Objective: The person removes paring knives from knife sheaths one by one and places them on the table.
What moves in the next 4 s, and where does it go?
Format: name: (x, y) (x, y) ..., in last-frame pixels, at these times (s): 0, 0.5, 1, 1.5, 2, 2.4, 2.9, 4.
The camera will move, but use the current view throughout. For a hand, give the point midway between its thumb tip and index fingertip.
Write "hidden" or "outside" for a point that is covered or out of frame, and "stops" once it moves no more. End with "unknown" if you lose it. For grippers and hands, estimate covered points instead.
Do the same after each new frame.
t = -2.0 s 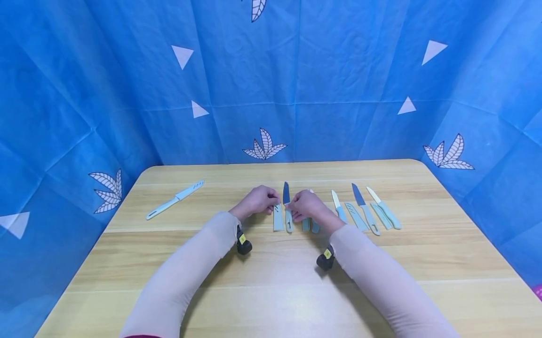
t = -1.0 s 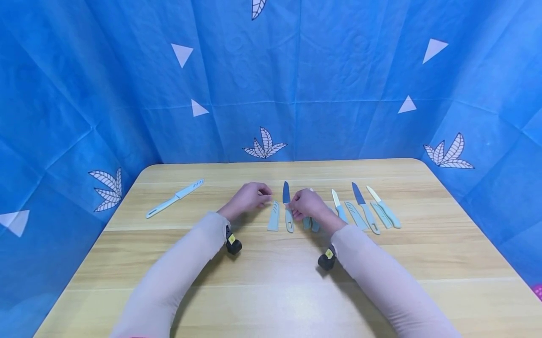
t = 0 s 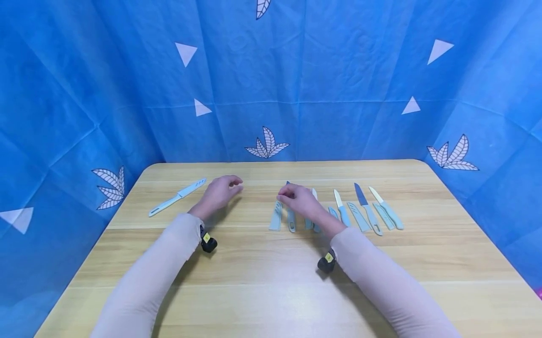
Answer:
light blue paring knife: (177, 198) (177, 198) (177, 198) (173, 200) (177, 200) (180, 201) (185, 202) (207, 204)
light blue slotted knife sheath: (192, 188) (192, 188) (192, 188) (193, 188) (194, 190) (195, 192) (199, 187) (206, 185)
left hand: (238, 185) (220, 182) (203, 183) (194, 186) (192, 191) (192, 193) (199, 186) (206, 179)
right hand: (274, 197) (266, 195) (258, 195) (250, 194) (245, 195) (245, 195) (242, 195) (225, 199)

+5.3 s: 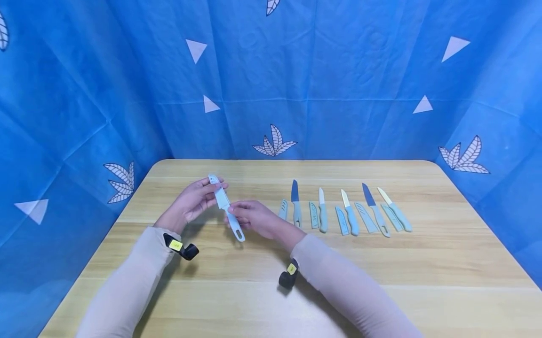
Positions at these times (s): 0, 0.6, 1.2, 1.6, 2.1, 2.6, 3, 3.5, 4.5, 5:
light blue paring knife: (227, 210) (239, 210) (256, 214) (265, 216) (273, 220) (277, 224) (282, 228) (289, 231) stops
light blue slotted knife sheath: (218, 192) (225, 198) (239, 204) (248, 207) (254, 212) (258, 218) (263, 222) (269, 226) stops
left hand: (217, 183) (219, 186) (227, 191) (234, 193) (242, 198) (246, 204) (251, 209) (257, 214) stops
right hand: (224, 211) (233, 213) (249, 216) (260, 218) (268, 222) (273, 226) (278, 231) (286, 235) (283, 238) (285, 240)

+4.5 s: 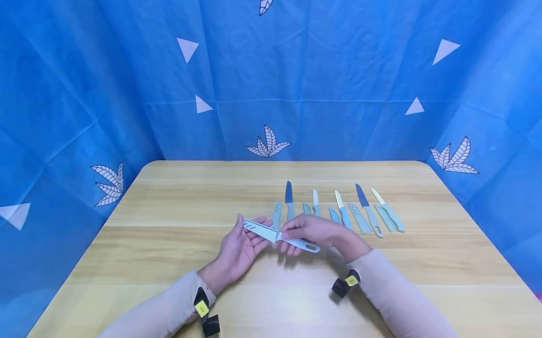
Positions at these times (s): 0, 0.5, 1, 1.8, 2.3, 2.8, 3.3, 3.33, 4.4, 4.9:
light blue paring knife: (281, 237) (283, 237) (284, 237) (294, 241) (296, 241) (298, 240) (300, 240) (301, 240) (305, 239) (309, 237)
right hand: (277, 241) (279, 242) (281, 241) (291, 244) (294, 245) (296, 244) (298, 243) (298, 243) (303, 243) (308, 241)

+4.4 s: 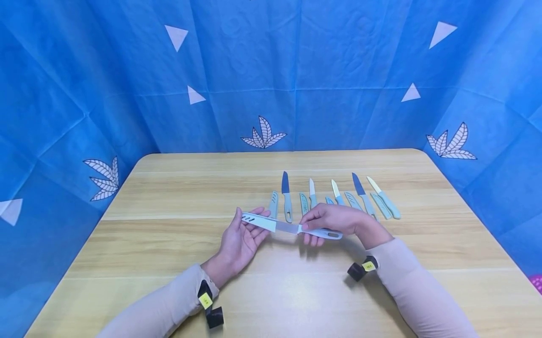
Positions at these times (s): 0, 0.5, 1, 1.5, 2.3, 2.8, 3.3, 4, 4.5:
light blue paring knife: (300, 229) (304, 227) (306, 226) (309, 224) (310, 215) (305, 204) (296, 198) (285, 192) (279, 188)
light blue slotted knife sheath: (259, 222) (256, 219) (253, 217) (251, 215) (251, 212) (250, 208) (248, 205) (245, 201) (245, 199)
left hand: (246, 209) (244, 207) (240, 205) (237, 203) (237, 201) (236, 195) (236, 191) (235, 185) (237, 184)
right hand: (298, 233) (303, 231) (306, 229) (308, 227) (308, 219) (302, 207) (293, 201) (281, 193) (274, 189)

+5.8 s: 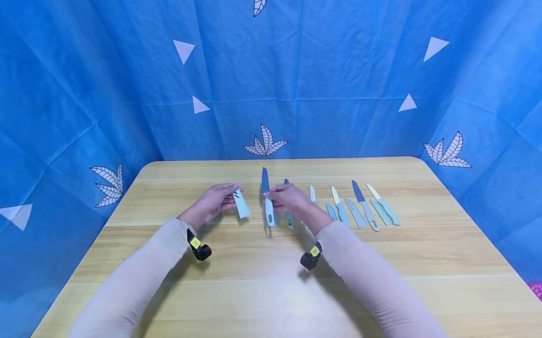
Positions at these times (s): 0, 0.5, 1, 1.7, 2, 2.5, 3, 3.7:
light blue paring knife: (268, 195) (262, 200) (259, 202) stops
left hand: (235, 189) (236, 191) (237, 193) (239, 197) (240, 198) (242, 196) (242, 198) (244, 200)
right hand: (262, 196) (257, 199) (254, 201) (251, 203) (251, 203) (252, 202) (254, 202) (257, 203)

